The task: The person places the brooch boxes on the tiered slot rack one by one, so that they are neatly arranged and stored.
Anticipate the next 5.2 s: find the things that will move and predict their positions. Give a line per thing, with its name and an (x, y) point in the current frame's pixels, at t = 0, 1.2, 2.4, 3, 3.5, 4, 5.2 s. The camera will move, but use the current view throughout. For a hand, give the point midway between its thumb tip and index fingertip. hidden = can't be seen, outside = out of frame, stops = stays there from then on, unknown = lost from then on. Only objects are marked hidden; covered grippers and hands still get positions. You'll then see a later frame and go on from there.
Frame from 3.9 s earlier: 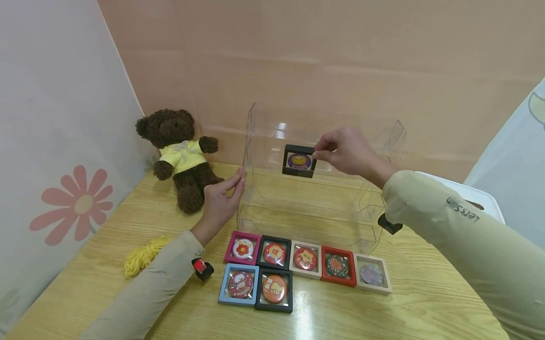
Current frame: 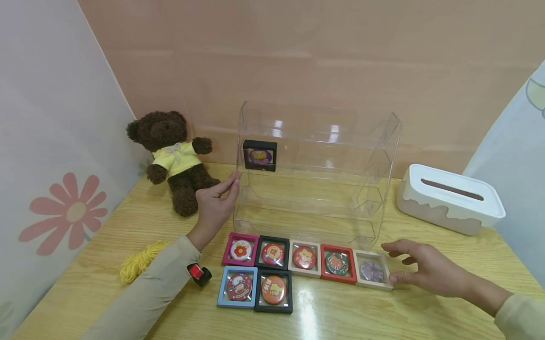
beige brooch box with purple badge: (373, 270) (376, 269) (389, 238) (385, 202) (372, 188) (353, 169) (311, 150)
right hand: (393, 267) (396, 273) (422, 240) (421, 207) (407, 193) (385, 173) (335, 147)

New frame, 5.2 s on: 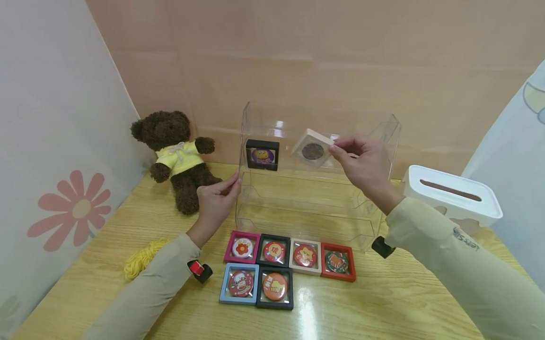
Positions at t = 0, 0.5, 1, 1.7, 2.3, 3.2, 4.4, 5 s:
beige brooch box with purple badge: (313, 149) (302, 155) (297, 158) stops
right hand: (336, 147) (323, 151) (316, 152) (313, 152) (323, 155) (345, 192) (351, 265) (353, 269)

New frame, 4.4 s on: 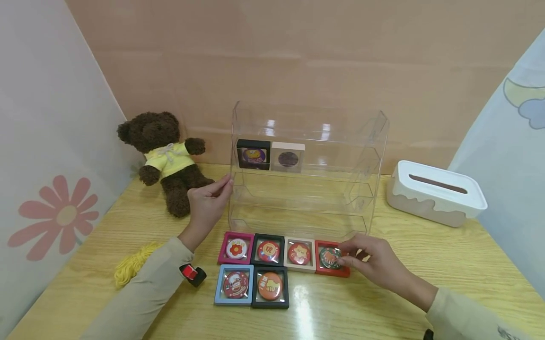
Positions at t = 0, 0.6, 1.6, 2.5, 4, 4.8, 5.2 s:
red brooch box with green badge: (332, 258) (331, 257) (334, 261) (337, 259) (349, 228) (356, 196) (351, 182)
right hand: (344, 261) (346, 265) (349, 262) (354, 258) (377, 230) (386, 201) (381, 187)

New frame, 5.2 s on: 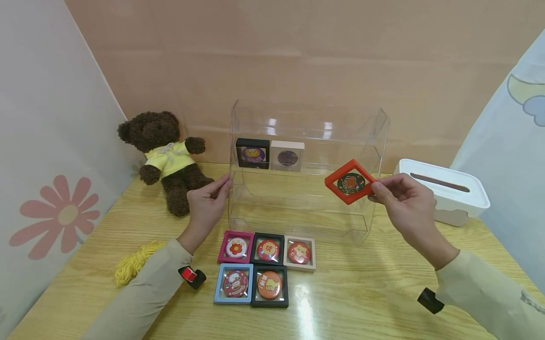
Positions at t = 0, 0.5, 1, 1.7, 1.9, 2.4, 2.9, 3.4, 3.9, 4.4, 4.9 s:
red brooch box with green badge: (350, 181) (345, 170) (338, 157) (331, 149) (332, 147) (327, 147) (323, 154) (321, 158) stops
right hand: (381, 186) (375, 172) (366, 155) (358, 145) (356, 143) (350, 141) (345, 145) (339, 149) (338, 149) (343, 147) (321, 183)

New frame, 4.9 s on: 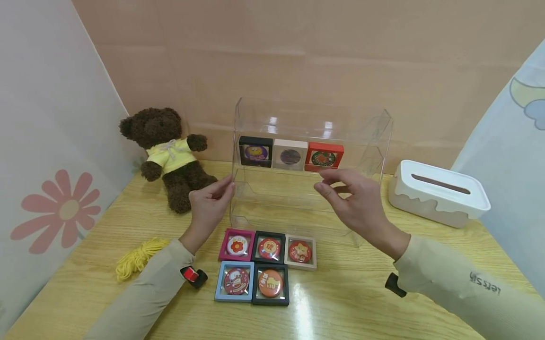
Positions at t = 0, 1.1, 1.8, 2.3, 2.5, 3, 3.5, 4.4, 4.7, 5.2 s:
beige brooch box with red star badge: (300, 251) (300, 251) (301, 251) (303, 254) (303, 254) (304, 254) (305, 254) (311, 246) (314, 239) (323, 221)
right hand: (324, 182) (315, 236) (316, 255) (319, 258) (318, 258) (318, 259) (321, 256) (331, 244) (334, 236) (348, 220)

